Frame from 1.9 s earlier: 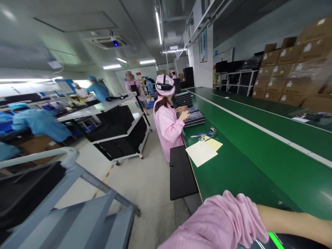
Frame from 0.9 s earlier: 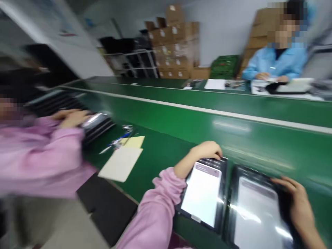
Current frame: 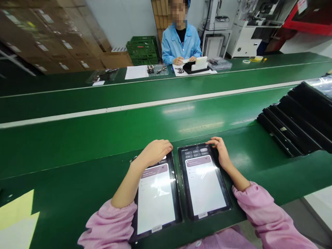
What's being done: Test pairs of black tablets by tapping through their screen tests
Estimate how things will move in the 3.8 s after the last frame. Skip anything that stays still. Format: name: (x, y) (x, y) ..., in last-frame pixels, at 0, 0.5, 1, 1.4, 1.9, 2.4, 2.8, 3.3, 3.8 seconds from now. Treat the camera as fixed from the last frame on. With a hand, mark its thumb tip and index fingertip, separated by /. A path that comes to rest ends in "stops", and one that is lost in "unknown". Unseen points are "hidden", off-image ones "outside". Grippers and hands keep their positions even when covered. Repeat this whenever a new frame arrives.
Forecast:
left hand: (171, 146)/(171, 152) (169, 142)/(168, 150) (177, 154)/(179, 156) (167, 154)/(169, 145) (160, 152)/(164, 147) (161, 151)/(168, 141) (161, 183)/(172, 146) (161, 173)/(172, 152) (160, 173)/(173, 164)
right hand: (219, 142)/(206, 144) (215, 140)/(209, 144) (216, 141)/(209, 144) (219, 143)/(208, 141) (210, 150)/(204, 144) (208, 149)/(210, 134) (206, 170)/(207, 137) (215, 161)/(214, 151) (214, 163)/(215, 158)

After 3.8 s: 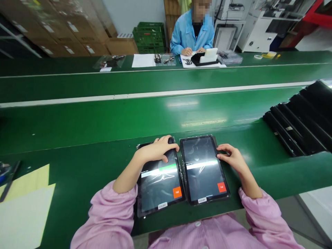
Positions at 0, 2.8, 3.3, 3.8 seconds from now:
left hand: (164, 160)/(176, 152) (143, 139)/(156, 143) (130, 145)/(134, 145) (138, 178)/(137, 178)

